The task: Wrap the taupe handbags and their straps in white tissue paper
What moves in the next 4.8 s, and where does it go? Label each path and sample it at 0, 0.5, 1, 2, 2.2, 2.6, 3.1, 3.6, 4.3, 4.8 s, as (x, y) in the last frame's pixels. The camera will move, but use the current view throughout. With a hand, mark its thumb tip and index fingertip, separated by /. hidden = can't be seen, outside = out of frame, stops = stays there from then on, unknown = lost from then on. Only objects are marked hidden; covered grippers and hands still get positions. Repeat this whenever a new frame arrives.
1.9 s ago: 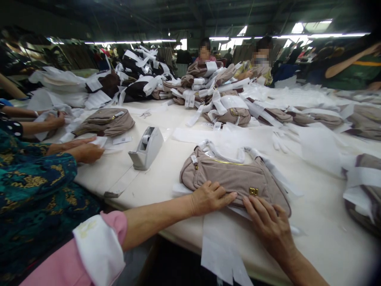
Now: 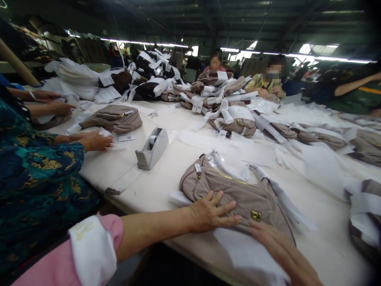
white tissue paper strip: (233, 217) (239, 201) (253, 229) (225, 244) (251, 228) (239, 187) (230, 195) (231, 203) (234, 199) (235, 200)
left hand: (224, 223)/(238, 220) (223, 228)/(226, 218) (216, 218)/(217, 221) (215, 216)/(217, 217) (220, 214)/(215, 212) (218, 199)/(216, 203) (215, 200)/(221, 189) (237, 183)/(237, 179) (237, 187)/(234, 182) (238, 187)/(235, 182)

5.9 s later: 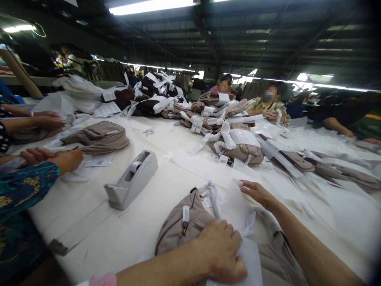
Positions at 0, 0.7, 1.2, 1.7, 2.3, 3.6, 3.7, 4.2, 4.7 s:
white tissue paper strip: (243, 242) (238, 270) (238, 284) outside outside (234, 284) (234, 285) outside (240, 282)
left hand: (243, 266)/(235, 244) (245, 267)/(235, 245) (246, 265)/(238, 245) (247, 266)/(236, 246) (227, 257)/(228, 250) (221, 245)/(220, 238) (219, 243)/(219, 236) outside outside
right hand: (242, 185)/(241, 184) (249, 197)/(235, 197) (262, 224)/(248, 212) unknown

